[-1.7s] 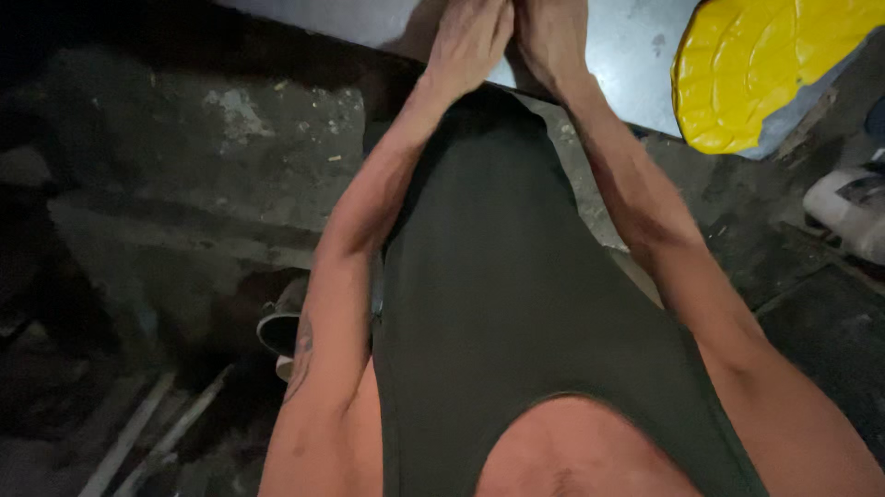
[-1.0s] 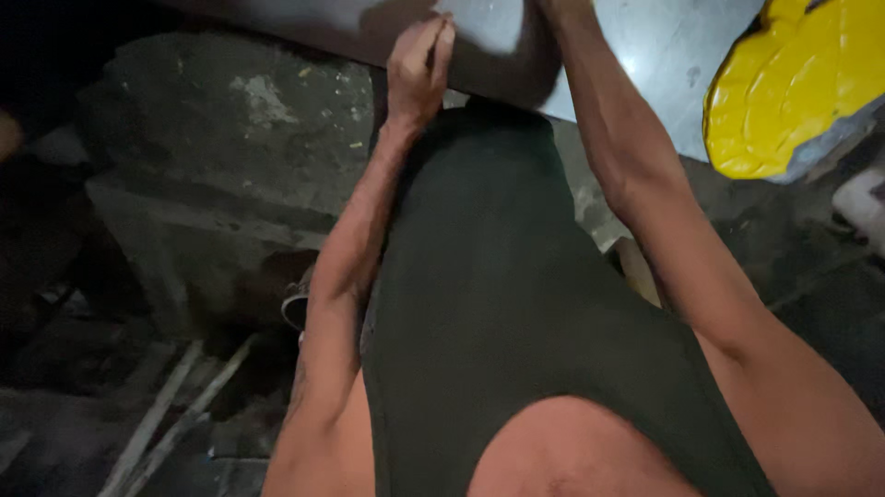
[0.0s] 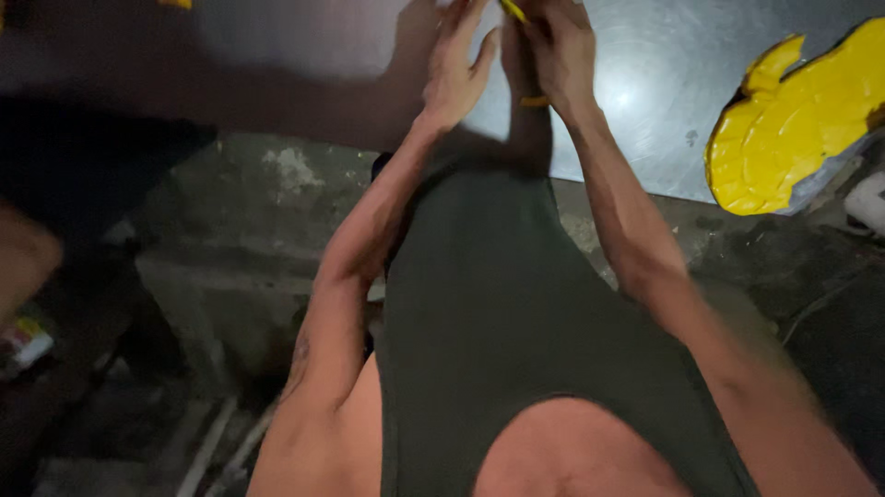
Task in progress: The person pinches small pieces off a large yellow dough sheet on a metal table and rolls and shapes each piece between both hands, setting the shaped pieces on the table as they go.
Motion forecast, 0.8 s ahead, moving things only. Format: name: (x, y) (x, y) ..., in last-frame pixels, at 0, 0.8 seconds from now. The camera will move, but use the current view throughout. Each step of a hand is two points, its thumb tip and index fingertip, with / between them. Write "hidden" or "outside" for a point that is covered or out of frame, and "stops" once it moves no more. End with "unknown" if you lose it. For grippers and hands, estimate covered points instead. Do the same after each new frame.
small yellow dough piece: (513, 10) (614, 110)
left hand: (491, 26)/outside outside
right hand: (532, 33)/(533, 23) (642, 114)/(632, 96)

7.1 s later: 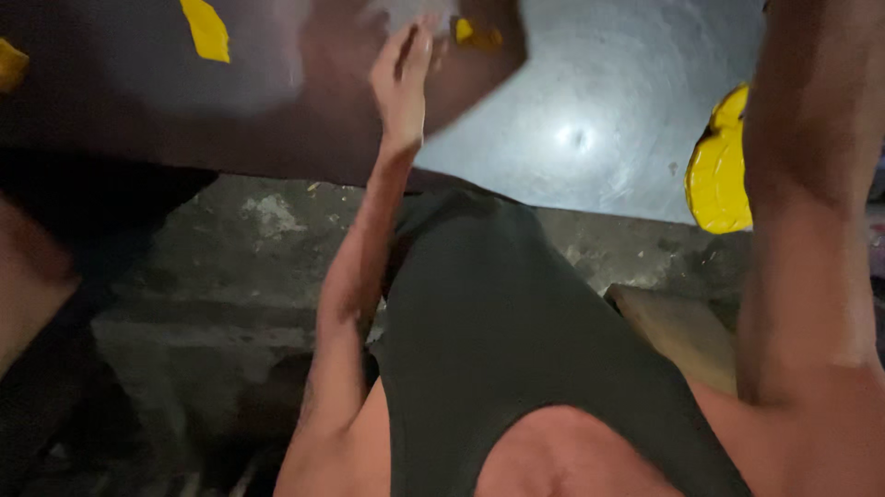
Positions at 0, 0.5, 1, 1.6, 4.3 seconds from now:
small yellow dough piece: (477, 33) (477, 33) (480, 70) (539, 131) (625, 137)
left hand: (422, 43)/(424, 23) (429, 64)/(428, 45) (497, 69)/(489, 63) (521, 128)/(523, 110) (617, 118)/(613, 112)

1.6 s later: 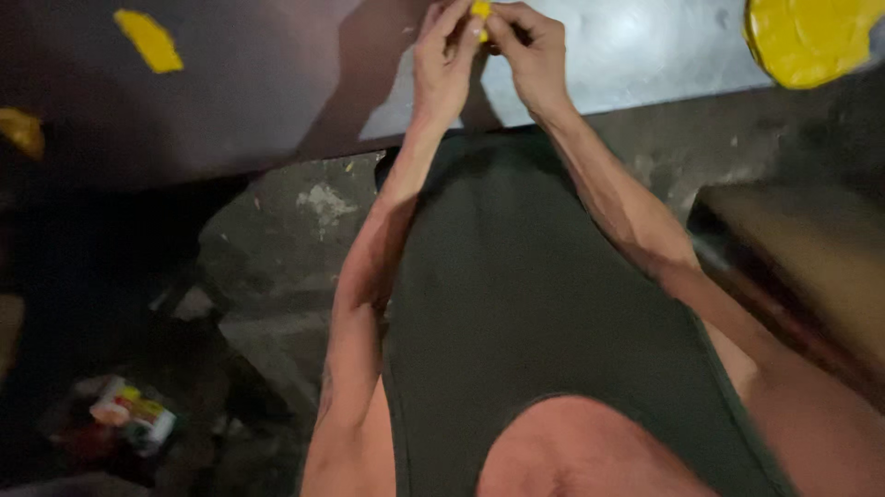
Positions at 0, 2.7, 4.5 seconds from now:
small yellow dough piece: (480, 17) outside outside
left hand: (477, 23)/outside outside outside

